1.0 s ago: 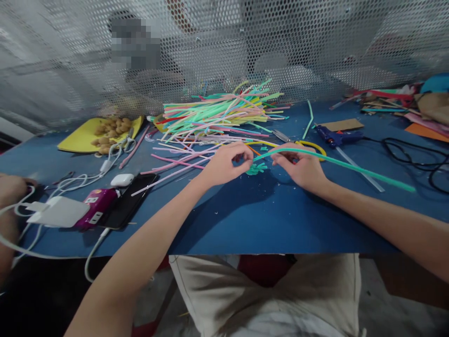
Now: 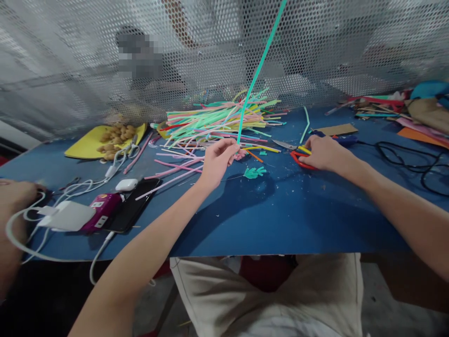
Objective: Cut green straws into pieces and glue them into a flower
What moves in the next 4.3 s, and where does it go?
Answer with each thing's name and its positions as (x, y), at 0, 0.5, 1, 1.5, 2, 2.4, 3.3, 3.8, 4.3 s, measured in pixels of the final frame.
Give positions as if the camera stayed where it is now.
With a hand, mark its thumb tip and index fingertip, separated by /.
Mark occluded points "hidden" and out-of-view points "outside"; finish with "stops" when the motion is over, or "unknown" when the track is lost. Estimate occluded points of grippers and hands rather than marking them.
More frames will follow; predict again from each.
scissors with red and yellow handles: (295, 150) (284, 159) (277, 169) (276, 169) (276, 169) (276, 168) (283, 153) (291, 151) (291, 150)
long green fuzzy straw: (259, 68) (268, 75) (329, 108) (323, 137) (320, 131) (310, 123) (268, 145) stops
short green straw piece: hidden hidden hidden hidden hidden hidden (254, 150) (268, 169) (247, 167)
left hand: (241, 146)/(238, 151) (241, 147)/(241, 151) (256, 157)/(255, 161) (254, 157)/(254, 160) (255, 159)/(256, 158) (257, 159)/(256, 160) (255, 153)/(253, 150) (267, 172)/(262, 165) (246, 167)/(247, 169)
right hand: (300, 159)/(306, 152) (274, 175)/(288, 169) (268, 187)/(280, 182) (269, 189)/(280, 182) (270, 190)/(280, 181) (270, 190)/(282, 181) (271, 168)/(281, 169) (270, 173)/(280, 165) (274, 167)/(280, 165)

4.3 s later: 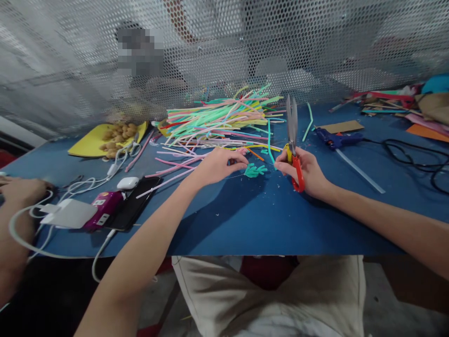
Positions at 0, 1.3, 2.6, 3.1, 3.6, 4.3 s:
scissors with red and yellow handles: (293, 148) (291, 149) (284, 156) (280, 171) (281, 172) (280, 175)
short green straw piece: (247, 166) (247, 169) (249, 154) (249, 157) (250, 158) (253, 162)
left hand: (246, 166)/(248, 167) (245, 169)/(244, 172) (251, 159)/(246, 164) (249, 165)/(243, 165) (248, 167)/(243, 167) (252, 173)/(245, 175)
right hand: (275, 166)/(281, 164) (275, 166)/(281, 165) (276, 172)/(294, 170) (273, 188)/(292, 180) (272, 191)/(294, 184) (272, 193)/(290, 184)

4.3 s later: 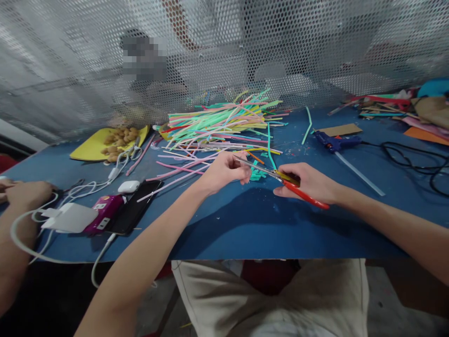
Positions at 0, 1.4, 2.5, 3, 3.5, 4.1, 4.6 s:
scissors with red and yellow handles: (280, 178) (288, 153) (284, 157) (285, 155) stops
short green straw piece: (253, 166) (268, 170) (251, 169) (250, 173) (248, 171) (248, 171) (264, 169)
left hand: (253, 177)/(245, 178) (268, 173)/(258, 169) (250, 170)/(252, 170) (249, 174)/(248, 177) (245, 172)/(245, 177) (245, 173)/(246, 178) (262, 172)/(259, 176)
right hand: (273, 196)/(290, 186) (272, 173)/(278, 167) (270, 174)/(276, 167) (272, 173)/(278, 167) stops

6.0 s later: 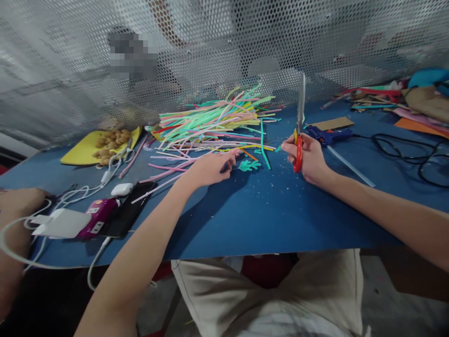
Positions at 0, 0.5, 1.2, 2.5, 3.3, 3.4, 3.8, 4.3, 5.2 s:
scissors with red and yellow handles: (298, 132) (297, 134) (294, 136) (272, 157) (273, 155) (273, 154) (271, 155) (281, 153) (275, 172)
long green fuzzy straw: (262, 144) (262, 144) (299, 125) (266, 145) (279, 128) (278, 131) (279, 130) (249, 105) (274, 138)
short green straw piece: (279, 149) (277, 151) (275, 153) (262, 169) (263, 172) (263, 176) (254, 165) (243, 149) hidden
left hand: (228, 172)/(235, 164) (237, 157)/(239, 155) (273, 146)/(269, 152) (266, 177)/(259, 170) (265, 175)/(262, 161) (265, 173)/(263, 161) (269, 177)/(265, 161) (248, 155)/(249, 156) (253, 167)/(254, 168)
right hand: (280, 146)/(289, 145) (280, 148)/(288, 145) (278, 153)/(285, 148) (262, 175)/(271, 166) (262, 174)/(270, 166) (262, 173)/(271, 166) (261, 175)/(272, 168) (270, 168)/(285, 163) (267, 190)/(278, 180)

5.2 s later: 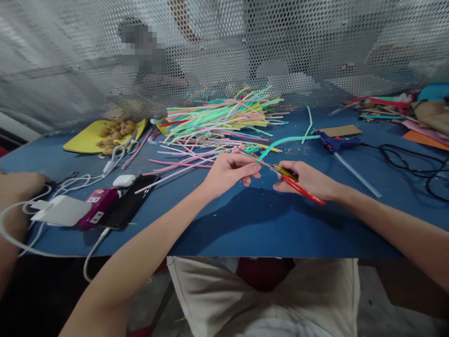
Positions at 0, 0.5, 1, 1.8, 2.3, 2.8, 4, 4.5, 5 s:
scissors with red and yellow handles: (282, 174) (282, 177) (283, 178) (282, 180) (298, 149) (292, 155) (301, 153) (301, 158) (287, 158)
long green fuzzy straw: (288, 139) (297, 125) (329, 117) (273, 157) (273, 157) (270, 160) (306, 124) (312, 120) (244, 69)
short green straw piece: hidden hidden hidden hidden hidden hidden (269, 169) (269, 169) (244, 146)
left hand: (262, 168)/(262, 169) (264, 170)/(262, 174) (263, 170)/(262, 174) (262, 171)/(259, 174) (251, 169)/(248, 171) (249, 179)/(246, 179) (274, 174)/(270, 176) (277, 177)/(272, 180) (249, 151)/(247, 156)
right hand: (273, 192)/(284, 182) (273, 195)/(287, 185) (274, 197)/(286, 186) (271, 193)/(291, 189) (283, 161)/(294, 168) (277, 168)/(290, 171) (273, 172)/(285, 165) (273, 172)/(285, 165) (274, 174)/(293, 169)

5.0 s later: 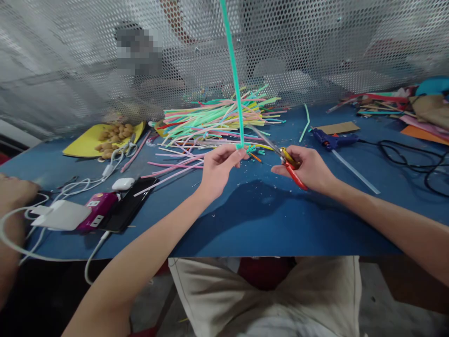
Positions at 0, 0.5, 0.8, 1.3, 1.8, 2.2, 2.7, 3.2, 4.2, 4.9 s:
scissors with red and yellow handles: (283, 157) (279, 171) (278, 171) (280, 175) (281, 176) (280, 176) (281, 177) (277, 174) (287, 153) (285, 156)
long green fuzzy straw: (234, 70) (277, 120) (271, 123) (284, 117) (273, 133) (270, 135) (277, 138) (268, 160) stops
short green straw piece: (240, 147) (250, 160) (251, 162) (252, 163) (252, 164) (251, 165) (252, 166) (250, 165) (266, 173) hidden
short green straw piece: hidden hidden hidden hidden hidden hidden hidden (253, 166) (267, 175) (268, 177)
left hand: (245, 152)/(243, 157) (255, 166)/(247, 170) (257, 168)/(251, 172) (259, 171)/(256, 179) (257, 172)/(254, 180) (256, 173)/(255, 180) (257, 174)/(257, 182) (256, 173)/(249, 185) (274, 181)/(270, 192) (275, 184)/(271, 197)
right hand: (271, 174)/(289, 168) (268, 188)/(288, 179) (269, 190)/(286, 180) (270, 192)/(286, 183) (270, 193)/(287, 185) (270, 193)/(284, 182) (271, 196)/(284, 186) (268, 191)/(283, 184) (269, 175)/(276, 168) (268, 180)/(274, 172)

